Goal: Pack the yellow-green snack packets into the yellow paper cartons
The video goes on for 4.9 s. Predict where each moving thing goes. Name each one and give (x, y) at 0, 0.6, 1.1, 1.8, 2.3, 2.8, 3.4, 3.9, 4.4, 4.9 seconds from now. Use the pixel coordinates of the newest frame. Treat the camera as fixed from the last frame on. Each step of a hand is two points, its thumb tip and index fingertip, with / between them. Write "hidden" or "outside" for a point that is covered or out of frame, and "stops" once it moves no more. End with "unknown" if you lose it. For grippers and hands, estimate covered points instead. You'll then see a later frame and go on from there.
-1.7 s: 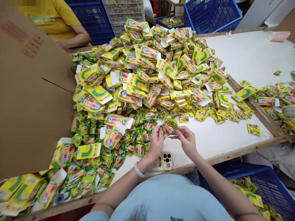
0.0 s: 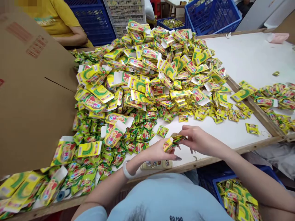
stack of yellow-green snack packets: hidden hidden hidden (168, 130) (175, 128) (158, 131) (179, 119) (176, 133) (171, 142) hidden
yellow paper carton: (141, 98) (141, 98) (141, 98) (141, 98) (132, 78) (152, 122) (165, 132) (165, 138) (164, 145) (169, 144)
left hand: (182, 161)/(174, 151) (184, 166)/(186, 146) (164, 135)/(161, 128) (167, 126)/(170, 126) (141, 99)/(143, 89) (152, 129)/(154, 116) (173, 139)/(169, 145) (175, 152)/(169, 144) (171, 165)/(168, 149) (176, 163)/(176, 141)
right hand: (177, 142)/(174, 145) (178, 153)/(175, 158) (200, 110)/(206, 113) (170, 127)/(171, 126) (175, 128)/(173, 128) (160, 135)/(156, 132) (182, 121)/(183, 118) (176, 133)/(172, 134) (174, 142)/(176, 148) (179, 152)/(175, 151)

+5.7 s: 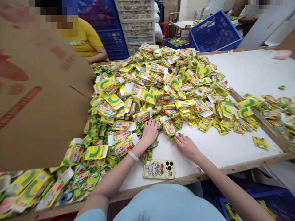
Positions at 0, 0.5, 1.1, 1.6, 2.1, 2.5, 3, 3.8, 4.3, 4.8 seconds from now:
yellow paper carton: (168, 126) (168, 126) (168, 126) (178, 131) (171, 142) (173, 152) (174, 167) hidden hidden hidden
stack of yellow-green snack packets: hidden (194, 138) (193, 145) (200, 144) (184, 154) (192, 143) (182, 162) hidden hidden hidden
stack of yellow-green snack packets: hidden hidden hidden hidden hidden hidden hidden hidden (170, 144) (174, 152)
yellow paper carton: (124, 146) (124, 146) (124, 146) (124, 146) (124, 146) (124, 146) (124, 146) (124, 146) (124, 146) (125, 153)
left hand: (157, 130)/(159, 120) (158, 139)/(163, 133) (175, 144)/(179, 142) (169, 131)/(169, 125) (173, 141)/(177, 136) (183, 166)/(177, 161) (183, 183)/(182, 171) (168, 129)/(165, 125) (163, 140)/(165, 146) (143, 154)/(139, 144)
right hand: (177, 144)/(173, 141) (195, 138)/(194, 136) (191, 152)/(192, 145) (206, 149)/(200, 143) (186, 154)/(178, 151) (195, 148)/(191, 143) (181, 164)/(181, 167) (201, 131)/(206, 131) (174, 143)/(179, 143) (171, 157)/(171, 156)

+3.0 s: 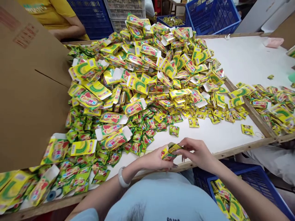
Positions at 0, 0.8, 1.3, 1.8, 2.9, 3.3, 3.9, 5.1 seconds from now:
stack of yellow-green snack packets: hidden hidden (163, 132) (167, 140) (173, 148) hidden hidden hidden
yellow paper carton: (117, 139) (117, 139) (117, 139) (116, 144) (163, 154) (174, 158) hidden hidden
yellow paper carton: hidden hidden hidden hidden (186, 131) (186, 131) (186, 131) (191, 136)
stack of yellow-green snack packets: hidden hidden hidden hidden hidden hidden (172, 133) (225, 146)
left hand: (176, 168)/(175, 157) (160, 117)/(157, 112) (155, 128)/(158, 133) (135, 144)/(130, 134) (173, 168)/(171, 134) (180, 175)/(177, 139) (173, 136)/(171, 135) (191, 142)/(195, 140)
right hand: (175, 151)/(174, 153) (194, 118)/(198, 118) (167, 131)/(172, 130) (165, 144)/(164, 143) (174, 152)/(169, 150) (183, 162)/(179, 168) (194, 120)/(200, 123) (225, 150)/(223, 147)

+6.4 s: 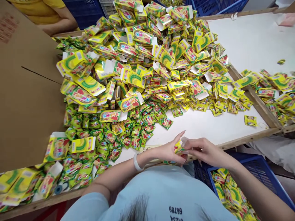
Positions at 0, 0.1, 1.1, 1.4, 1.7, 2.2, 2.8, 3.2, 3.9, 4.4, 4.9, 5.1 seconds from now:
yellow paper carton: (180, 146) (190, 141) hidden hidden hidden hidden hidden hidden hidden hidden hidden hidden
stack of yellow-green snack packets: hidden hidden (171, 125) (169, 129) (171, 130) (183, 126) (172, 126) (170, 129) hidden hidden hidden hidden
yellow paper carton: (131, 103) (131, 103) (131, 103) (131, 103) (131, 103) (135, 113) (159, 134) (163, 135) (182, 137) hidden hidden hidden
left hand: (188, 166)/(184, 130) (190, 162)/(185, 125) (162, 125)/(172, 127) (169, 128)/(170, 130) (166, 133)/(165, 132) (142, 119)/(143, 110) (172, 144)/(167, 141) (173, 147)/(167, 143) (183, 152)/(182, 132) (157, 122)/(160, 119) (162, 124)/(164, 125) (161, 123)/(165, 123)
right hand: (185, 151)/(182, 156) (206, 139)/(201, 142) (176, 128)/(174, 129) (177, 129)/(178, 130) (172, 134)/(168, 132) (181, 129)/(181, 127) (172, 129)/(171, 131) (174, 129)/(172, 131) (195, 135)/(192, 138) (197, 111)/(197, 111) (183, 121)/(185, 121) (182, 124)/(184, 124)

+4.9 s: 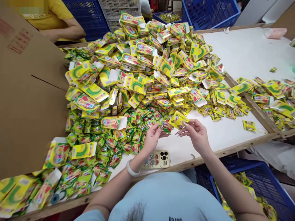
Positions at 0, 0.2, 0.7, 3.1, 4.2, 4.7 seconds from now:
stack of yellow-green snack packets: (178, 120) (173, 122) (198, 129) hidden hidden hidden
yellow paper carton: hidden hidden hidden (196, 130) (204, 132) (204, 132)
yellow paper carton: hidden hidden hidden hidden (173, 129) (164, 125)
left hand: (164, 127)/(165, 127) (163, 125)/(166, 125) (178, 123)/(182, 121) (190, 145)/(191, 130) (169, 118)/(183, 124) (161, 117)/(172, 115)
right hand: (184, 123)/(186, 123) (183, 126)/(184, 126) (195, 132)/(194, 131) (210, 127)/(207, 130) (182, 146)/(179, 145) (169, 141)/(173, 130)

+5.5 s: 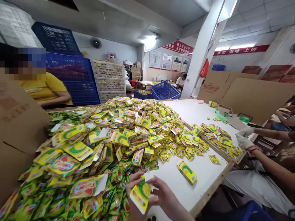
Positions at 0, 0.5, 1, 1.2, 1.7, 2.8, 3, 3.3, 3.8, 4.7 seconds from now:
yellow paper carton: (141, 195) (150, 196) (153, 213) (155, 220) (150, 215) outside outside outside outside outside
left hand: (152, 195)/(140, 182) (142, 194)/(143, 177) unknown
right hand: (154, 183)/(149, 185) (155, 179)/(154, 179) (154, 190)/(151, 188) (156, 198)/(158, 190) (154, 208)/(158, 198) (161, 213)/(164, 212) (167, 218)/(167, 199) outside outside/(159, 219) (164, 211)/(161, 201)

